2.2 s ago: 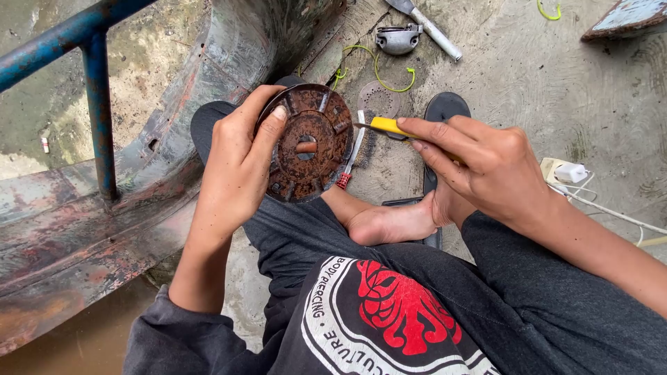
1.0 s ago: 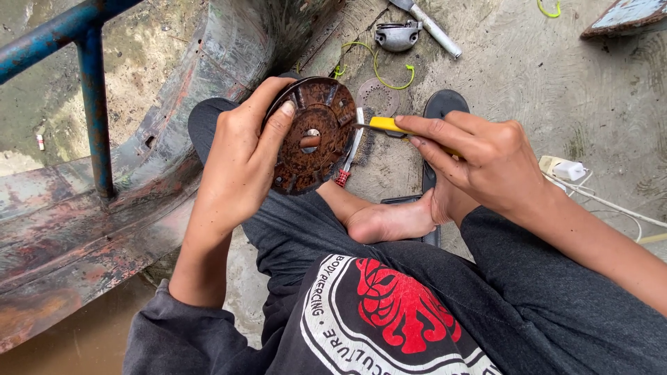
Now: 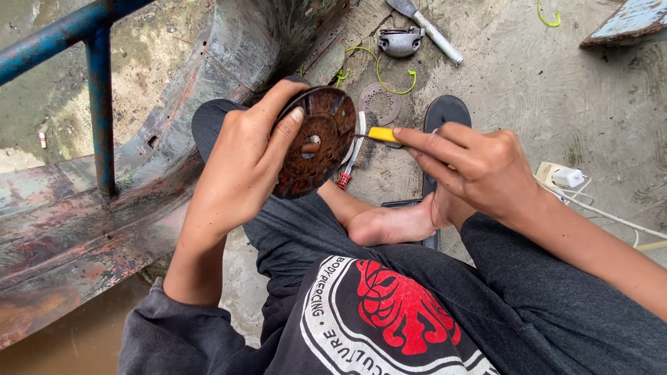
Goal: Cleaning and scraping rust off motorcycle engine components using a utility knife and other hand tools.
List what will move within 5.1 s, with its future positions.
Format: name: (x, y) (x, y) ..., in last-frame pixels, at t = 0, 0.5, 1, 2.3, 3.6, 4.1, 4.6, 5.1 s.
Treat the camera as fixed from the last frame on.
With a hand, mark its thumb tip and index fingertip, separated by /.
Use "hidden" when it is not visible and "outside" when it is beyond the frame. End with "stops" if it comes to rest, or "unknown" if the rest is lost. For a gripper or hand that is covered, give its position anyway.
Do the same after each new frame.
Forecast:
yellow utility knife: (404, 140) (403, 141) (404, 149) (401, 151) (411, 132) (410, 127) (411, 131) (409, 138)
left hand: (298, 113)/(307, 97) (299, 124)/(309, 108) (294, 118)/(306, 112) (295, 114)/(308, 97) (289, 119)/(297, 95) (291, 131)/(293, 98) (287, 129)/(290, 99) (283, 132)/(290, 103)
right hand: (421, 149)/(400, 131) (420, 150)/(398, 132) (422, 157)/(402, 141) (414, 162)/(394, 144) (430, 146)/(412, 124) (429, 143)/(410, 119) (433, 145)/(411, 122) (430, 151)/(405, 130)

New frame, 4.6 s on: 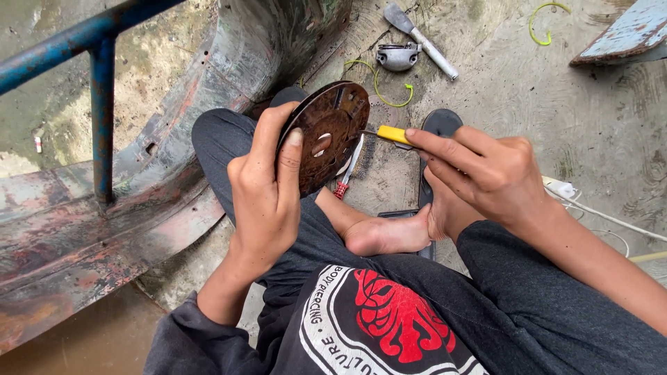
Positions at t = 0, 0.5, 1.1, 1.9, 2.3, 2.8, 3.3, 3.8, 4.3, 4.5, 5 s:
rusty round metal plate: (322, 142) (320, 146) (317, 149) (314, 142) (305, 136) (316, 135) (329, 137) (322, 139) (327, 145) (327, 147) (320, 139)
yellow utility knife: (413, 142) (411, 148) (406, 149) (409, 141) (415, 140) (424, 129) (419, 135) (422, 127) (422, 125) (419, 134) (427, 123)
left hand: (298, 136)/(302, 107) (294, 139)/(301, 110) (295, 137)/(305, 116) (288, 133)/(296, 108) (269, 131)/(275, 106) (279, 148)/(278, 118) (300, 163)/(294, 139) (287, 165)/(280, 138) (303, 176)/(295, 155) (300, 178)/(293, 157) (284, 159)/(278, 133)
right hand: (434, 156)/(413, 133) (430, 161)/(408, 140) (425, 163)/(403, 142) (425, 157)/(406, 133) (425, 158)/(411, 129) (430, 143)/(417, 118) (427, 147)/(411, 125) (429, 142)/(418, 113) (430, 138)/(414, 114) (426, 147)/(411, 123) (433, 138)/(423, 109)

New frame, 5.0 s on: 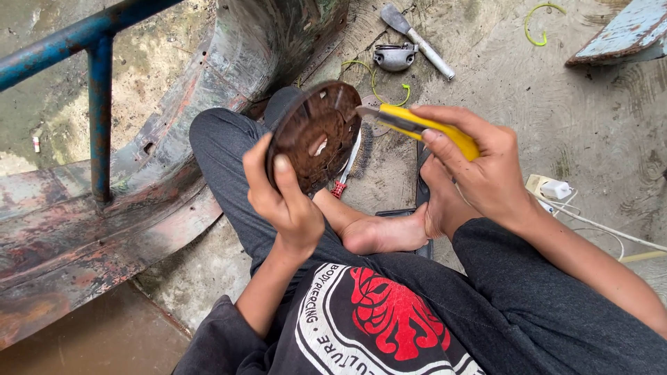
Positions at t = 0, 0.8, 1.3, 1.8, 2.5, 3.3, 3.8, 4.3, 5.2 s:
rusty round metal plate: (316, 142) (307, 133) (305, 138) (301, 134) (311, 128) (303, 129) stops
yellow utility knife: (421, 125) (396, 152) (397, 157) (395, 144) (403, 142) (411, 135) (403, 142) (408, 131) (408, 139)
left hand: (280, 161)/(274, 136) (279, 108)/(285, 91) (281, 112)/(290, 97) (272, 113)/(278, 95) (279, 123)/(279, 95) (263, 143)/(260, 116) (262, 141)/(259, 114) (260, 139)/(257, 112) (260, 162)/(252, 138)
right hand: (427, 140)/(417, 112) (419, 153)/(381, 146) (418, 158)/(380, 148) (404, 159)/(388, 137) (413, 160)/(397, 135) (420, 150)/(407, 121) (412, 159)/(396, 131) (419, 146)/(405, 119) (419, 154)/(403, 125)

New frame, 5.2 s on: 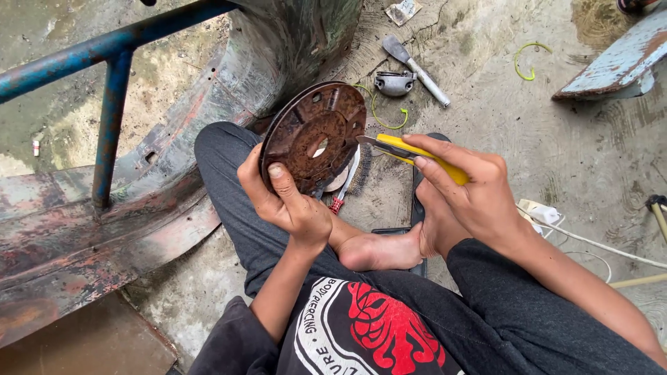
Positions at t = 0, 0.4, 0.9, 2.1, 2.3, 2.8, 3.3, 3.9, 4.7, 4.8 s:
yellow utility knife: (415, 154) (415, 154) (416, 148) (411, 146) (404, 157) (407, 151) (400, 154) (396, 160) (406, 148) (406, 146)
left hand: (275, 170)/(268, 147) (269, 177)/(261, 157) (265, 172)/(256, 153) (270, 167)/(264, 149) (276, 168)/(268, 151) (275, 169)/(269, 153) (265, 158)/(255, 137) (277, 163)/(270, 146) (277, 168)/(272, 153) (280, 167)/(273, 152)
right hand: (424, 170)/(411, 142) (422, 159)/(406, 135) (422, 154)/(410, 131) (422, 157)/(407, 135) (412, 164)/(397, 145) (416, 160)/(399, 143) (410, 163)/(394, 144) (407, 169)/(388, 150) (418, 158)/(400, 141) (418, 156)/(400, 136)

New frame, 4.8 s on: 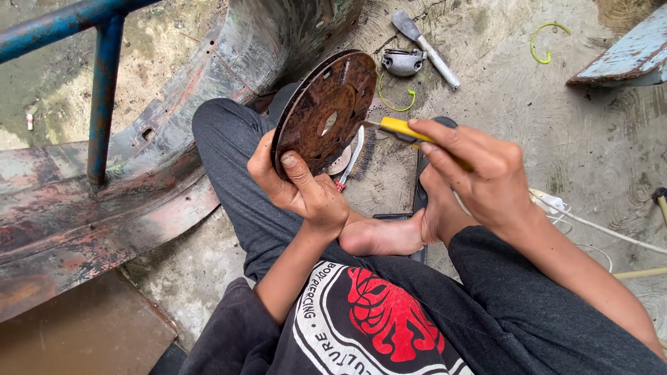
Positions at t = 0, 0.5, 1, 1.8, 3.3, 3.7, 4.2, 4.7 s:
rusty round metal plate: (325, 118) (327, 117) (327, 121) (327, 119) (315, 108) (351, 114) (374, 121) (371, 121)
yellow utility knife: (417, 134) (419, 135) (410, 145) (417, 137) (414, 136) (419, 152) (411, 163) (399, 166)
left hand: (284, 153)/(276, 136) (287, 158)/(277, 135) (287, 154)/(278, 132) (288, 160)/(278, 137) (264, 122)/(261, 102) (327, 79)/(333, 64) (379, 79)/(397, 54) (384, 79)/(393, 68)
right hand: (429, 145)/(411, 123) (430, 151)/(418, 126) (426, 162)/(408, 136) (427, 156)/(416, 128) (427, 157)/(416, 130) (439, 168)/(423, 145) (433, 176)/(414, 155) (422, 179)/(399, 157)

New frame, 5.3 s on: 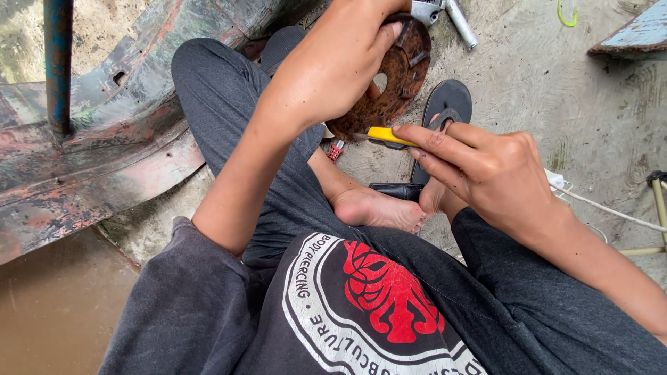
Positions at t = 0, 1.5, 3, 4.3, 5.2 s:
rusty round metal plate: (375, 81) (377, 74) (377, 79) (344, 41) (319, 37)
yellow utility knife: (404, 140) (412, 137) (417, 133) (435, 109) (422, 102)
left hand: (396, 29)/(411, 9) (385, 18)/(396, 2) (378, 23)/(396, 16) (281, 90)/(266, 57) (266, 103)/(250, 77)
right hand: (426, 157)/(404, 130) (430, 153)/(410, 127) (433, 151)/(418, 125) (445, 129)/(433, 94) (430, 118)/(417, 84)

